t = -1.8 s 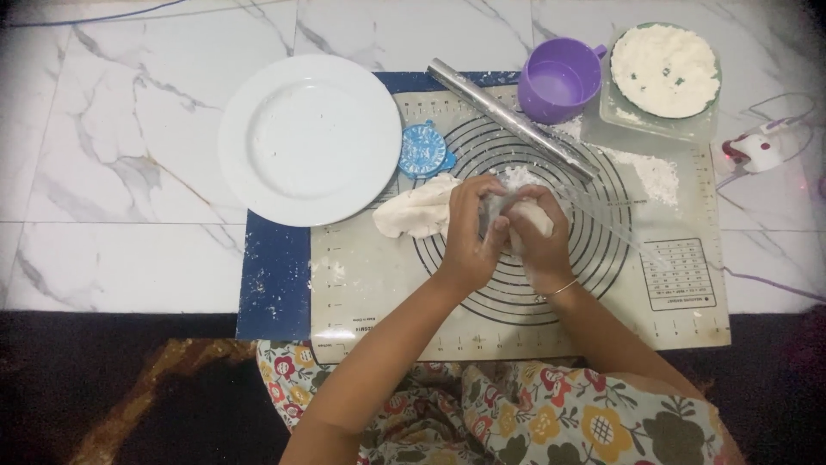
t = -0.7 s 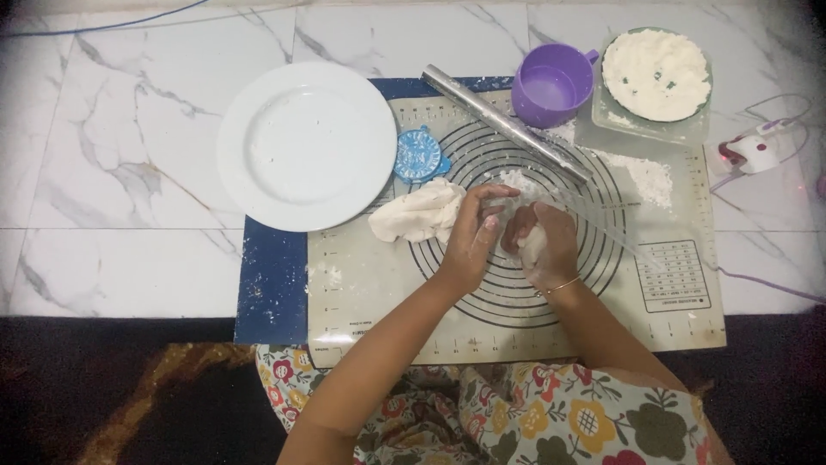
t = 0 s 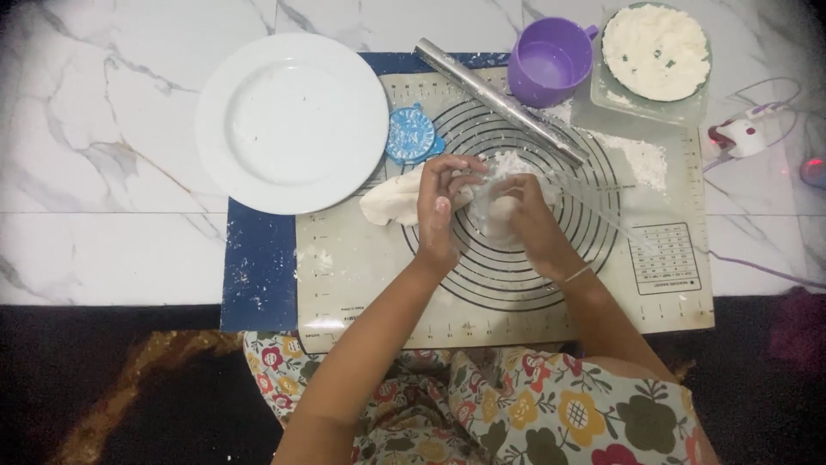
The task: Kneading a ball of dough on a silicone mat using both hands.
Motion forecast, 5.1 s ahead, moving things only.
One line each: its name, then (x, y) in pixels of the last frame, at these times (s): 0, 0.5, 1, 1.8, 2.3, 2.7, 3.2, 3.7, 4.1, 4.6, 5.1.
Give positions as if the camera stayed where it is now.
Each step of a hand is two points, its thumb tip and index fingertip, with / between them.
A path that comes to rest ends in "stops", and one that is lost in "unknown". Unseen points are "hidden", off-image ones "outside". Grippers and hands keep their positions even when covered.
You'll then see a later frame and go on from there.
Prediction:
small ball of white dough: (505, 212) (482, 238) (492, 223) (520, 220) (505, 201) (471, 211) (467, 211) (459, 207) (446, 197) (456, 194) (457, 206)
left hand: (439, 198)/(464, 165) (438, 200)/(466, 167) (457, 194)/(472, 165) (460, 191)/(480, 168) (487, 189)/(508, 163) (434, 164)/(488, 194) (459, 167)/(482, 209) (444, 163)/(470, 203) (389, 164)/(451, 177) (429, 152)/(471, 160) (441, 155)/(471, 185)
right hand: (508, 214)/(498, 185) (493, 246)/(474, 231) (495, 236)/(491, 217) (519, 236)/(523, 202) (494, 224)/(523, 204) (578, 226)/(603, 207) (520, 222)/(523, 203) (522, 226)/(517, 224) (521, 225)/(517, 231) (502, 216)/(495, 212) (509, 234)/(504, 236)

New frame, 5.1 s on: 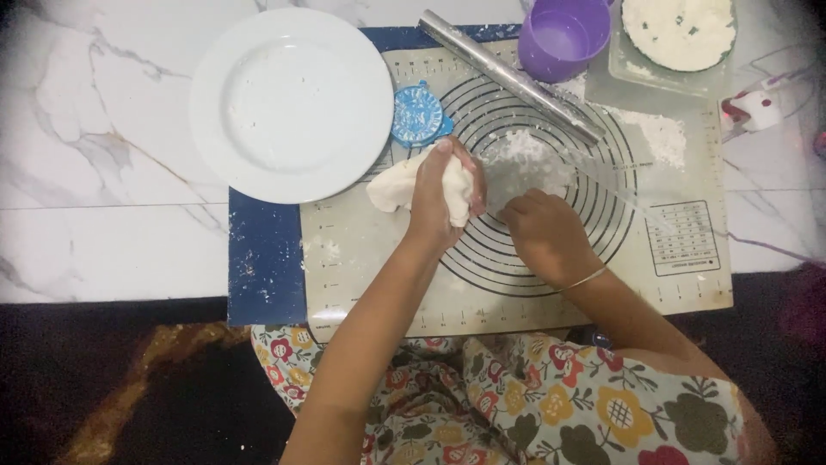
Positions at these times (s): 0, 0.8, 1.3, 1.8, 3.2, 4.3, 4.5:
small ball of white dough: (456, 189) (448, 188) (452, 195) (451, 193) (480, 195) (520, 196) (521, 198)
left hand: (437, 135)/(469, 166) (405, 146)/(462, 166) (420, 159)/(458, 180) (431, 153)/(459, 179) (443, 166)/(486, 146) (452, 153)/(483, 159) (453, 152)/(484, 160)
right hand: (509, 217)/(504, 218) (495, 197)/(509, 153) (488, 213)/(483, 188) (465, 247)/(450, 221) (477, 200)/(471, 172) (533, 143)/(528, 180) (532, 145)/(528, 181)

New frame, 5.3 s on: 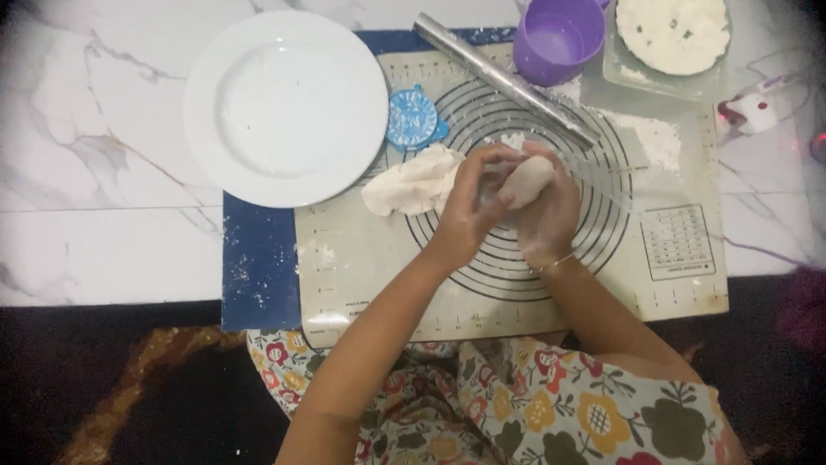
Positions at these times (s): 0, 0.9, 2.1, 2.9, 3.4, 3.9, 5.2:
small ball of white dough: (528, 181) (490, 182) (486, 224) (491, 209) (501, 181) (495, 205) (493, 206)
left hand: (515, 187)/(517, 150) (471, 147)/(506, 136) (480, 171)/(503, 220) (507, 212)/(500, 190) (463, 202)/(485, 160) (460, 196)/(482, 160) (451, 182)/(476, 159)
right hand: (554, 158)/(527, 149) (578, 174)/(553, 128) (533, 174)/(506, 157) (483, 192)/(474, 162) (534, 158)/(512, 136) (507, 169)/(482, 179) (500, 182)/(480, 176)

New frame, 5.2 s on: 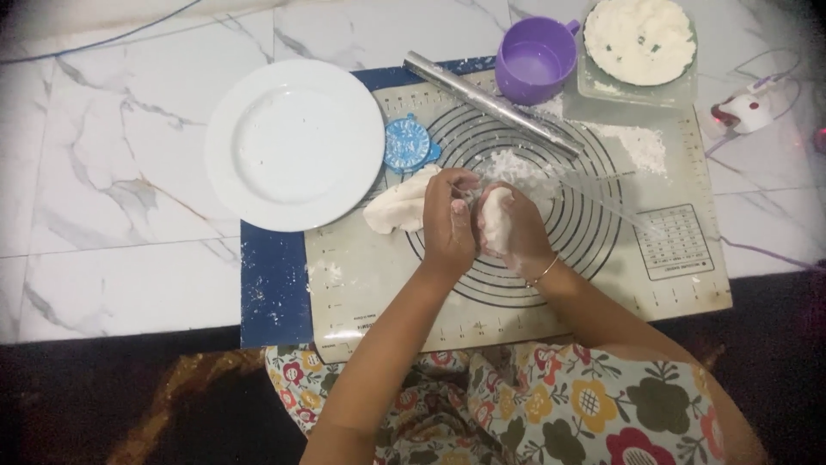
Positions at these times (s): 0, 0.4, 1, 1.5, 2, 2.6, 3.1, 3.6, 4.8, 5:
small ball of white dough: (497, 221) (506, 216) (498, 219) (495, 210) (504, 223) (514, 225) (511, 237) (518, 235) (451, 227) (458, 228)
left hand: (451, 199)/(474, 177) (447, 199)/(473, 181) (429, 212)/(467, 182) (420, 210)/(462, 182) (430, 193)/(464, 183) (436, 187)/(466, 187) (445, 185)/(469, 192) (486, 200)/(491, 204) (428, 183)/(463, 214) (458, 191)/(474, 220)
right hand: (502, 198)/(483, 193) (522, 190)/(490, 185) (508, 192)/(485, 190) (514, 187)/(484, 173) (510, 187)/(502, 198) (566, 171)/(515, 208) (537, 181)/(507, 233) (555, 184)/(515, 230) (537, 189)/(542, 180) (530, 187)/(532, 181)

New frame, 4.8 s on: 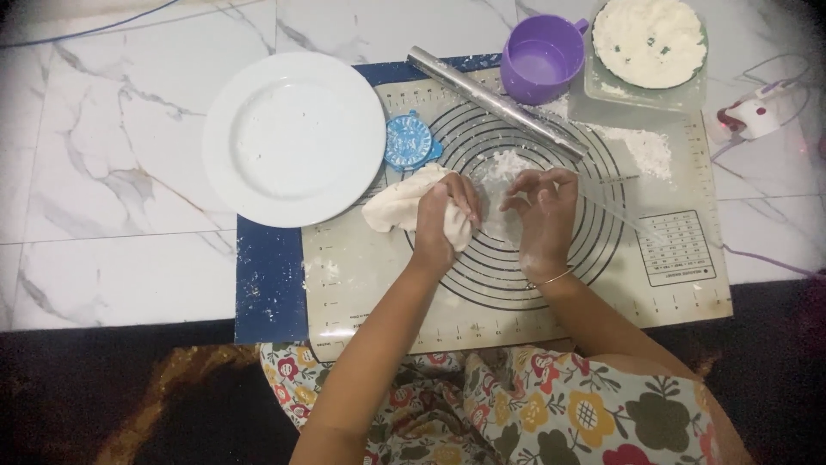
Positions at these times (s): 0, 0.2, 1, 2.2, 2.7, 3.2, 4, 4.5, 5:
small ball of white dough: (456, 223) (463, 225) (467, 223) (464, 193) (460, 207) (464, 217) (461, 214) (459, 210) (492, 193)
left hand: (433, 178)/(468, 210) (463, 187)/(478, 217) (464, 181)/(468, 220) (451, 160)/(461, 136) (415, 154)/(471, 181) (441, 162)/(483, 209) (438, 165)/(471, 213) (424, 165)/(470, 197) (443, 199)/(480, 175)
right hand: (544, 186)/(548, 177) (536, 184)/(538, 178) (534, 179)/(533, 178) (543, 178)/(543, 169) (540, 178)/(537, 170) (543, 175)/(540, 168) (546, 176)/(538, 171) (534, 179)/(524, 180) (478, 205)/(499, 162)

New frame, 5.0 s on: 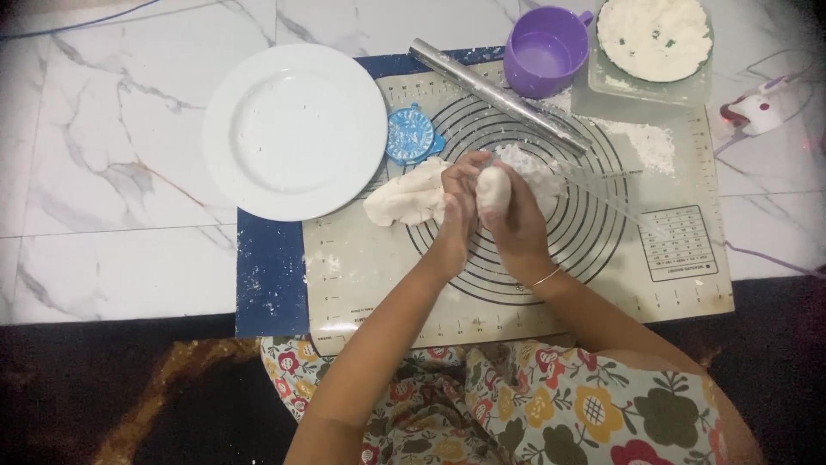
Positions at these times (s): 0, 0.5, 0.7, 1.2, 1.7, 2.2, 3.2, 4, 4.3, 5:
small ball of white dough: (493, 191) (516, 202) (520, 216) (526, 233) (523, 234) (524, 232) (466, 220) (463, 224) (459, 224) (458, 179)
left hand: (444, 197)/(481, 173) (410, 190)/(450, 158) (407, 187)/(452, 164) (426, 181)/(459, 175) (427, 179)/(459, 173) (434, 178)/(462, 173) (437, 179)/(479, 204) (452, 183)/(472, 221) (449, 184)/(469, 222) (443, 160)/(459, 126)
right hand: (479, 203)/(500, 161) (518, 184)/(509, 164) (512, 194)/(511, 190) (546, 191)/(526, 223) (531, 201)/(522, 228) (534, 196)/(525, 224) (562, 199)/(526, 179) (548, 187)/(511, 191) (547, 185)/(511, 189) (553, 173)/(516, 179)

